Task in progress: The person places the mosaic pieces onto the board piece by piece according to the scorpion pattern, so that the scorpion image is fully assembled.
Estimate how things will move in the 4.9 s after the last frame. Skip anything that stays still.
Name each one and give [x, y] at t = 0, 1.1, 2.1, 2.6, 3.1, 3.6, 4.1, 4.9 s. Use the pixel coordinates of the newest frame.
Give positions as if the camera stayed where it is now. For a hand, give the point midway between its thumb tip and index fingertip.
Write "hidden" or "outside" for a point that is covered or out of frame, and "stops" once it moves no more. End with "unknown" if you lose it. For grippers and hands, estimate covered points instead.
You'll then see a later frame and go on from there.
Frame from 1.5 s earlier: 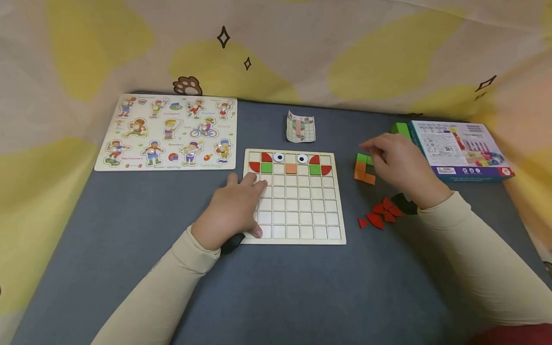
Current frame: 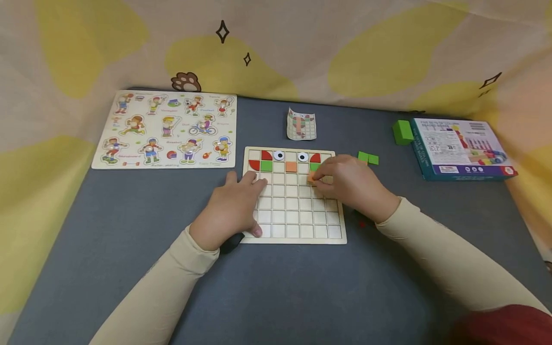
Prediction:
orange square tile: [311, 178] [291, 178] stops
orange square tile: [361, 174] [361, 174] [379, 177] [322, 187] [291, 190] stops
orange square tile: [362, 165] [362, 165] [362, 165] [362, 165] [362, 165] [362, 165] [361, 164] [354, 176]
right hand: [311, 183] [294, 184] [378, 184] [322, 191] [291, 197] [300, 190] [358, 176] [351, 185]

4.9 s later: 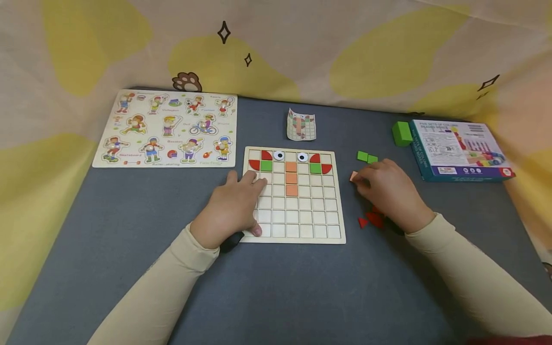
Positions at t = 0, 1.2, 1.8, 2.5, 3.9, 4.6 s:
orange square tile: [354, 176] [292, 202] stops
red quarter-circle tile: [387, 202] [387, 202] [387, 202] [368, 185] [345, 184] [282, 188]
right hand: [351, 185] [306, 199] [387, 203] [365, 189] [345, 186] [285, 192]

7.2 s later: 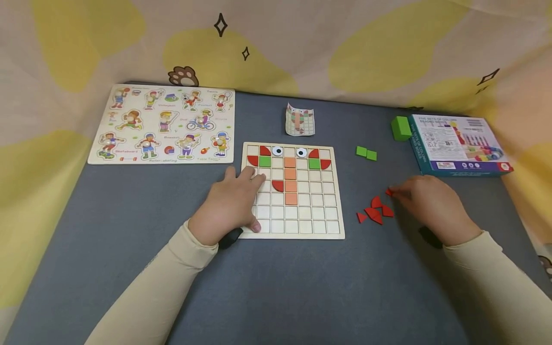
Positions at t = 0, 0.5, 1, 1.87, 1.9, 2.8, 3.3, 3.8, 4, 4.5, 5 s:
red quarter-circle tile: [389, 193] [362, 175] [352, 177] [305, 186] stops
green square tile: [372, 155] [372, 155] [372, 155] [372, 155] [372, 155] [372, 155] [372, 155] [372, 155] [372, 155] [370, 161] [309, 167]
right hand: [390, 196] [359, 180] [351, 182] [301, 190] [300, 190] [303, 189] [329, 176] [375, 169] [372, 162] [371, 166] [311, 175]

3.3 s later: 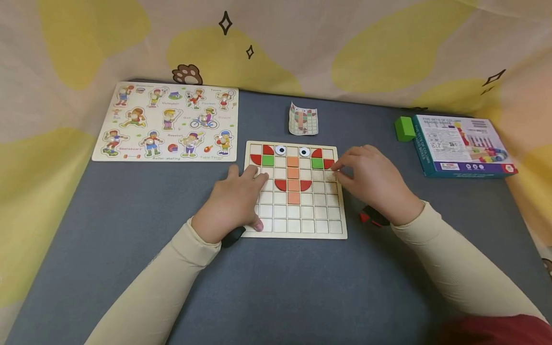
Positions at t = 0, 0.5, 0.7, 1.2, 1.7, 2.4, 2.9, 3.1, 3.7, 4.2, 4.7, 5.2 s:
green square tile: [375, 155] [375, 155] [375, 155] [374, 162] [313, 166] [305, 174] stops
green square tile: [365, 151] [365, 151] [365, 151] [365, 151] [365, 151] [365, 151] [364, 151] [364, 152] [287, 167] [278, 173] stops
right hand: [332, 176] [378, 169] [376, 162] [374, 166] [314, 174] [306, 178] [363, 157] [365, 157] [289, 171] [284, 174] [340, 168] [379, 207]

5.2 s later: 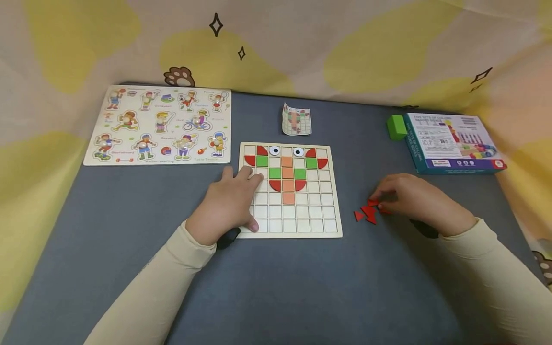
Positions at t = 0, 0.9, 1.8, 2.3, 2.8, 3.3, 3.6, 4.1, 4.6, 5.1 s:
red quarter-circle tile: [373, 202] [344, 174] [273, 163] stops
red quarter-circle tile: [383, 210] [383, 210] hidden hidden [384, 209] [370, 192] [351, 174] [342, 168] [342, 168] [327, 162]
right hand: [372, 205] [345, 176] [275, 165] [301, 157] [370, 201] [366, 195] [347, 178] [341, 175] [342, 174] [326, 167]

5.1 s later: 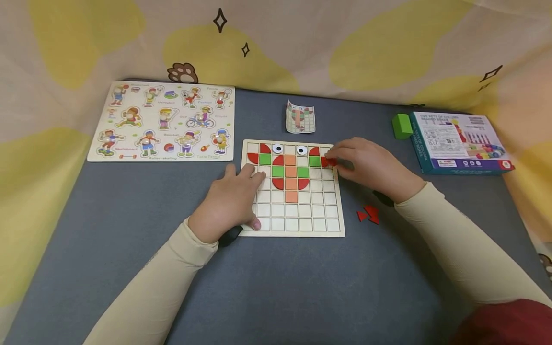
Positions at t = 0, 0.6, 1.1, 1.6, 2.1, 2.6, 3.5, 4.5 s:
red quarter-circle tile: [330, 161] [301, 160] stops
red triangle tile: [370, 210] [370, 210] [370, 210] [370, 210] [370, 210] [358, 190] [353, 181] [295, 205]
red triangle tile: [374, 218] [374, 218] [374, 218] [374, 218] [374, 218] [363, 198] stops
right hand: [329, 166] [300, 166] [300, 168] [314, 151] [365, 206] [358, 192] [352, 184] [297, 214]

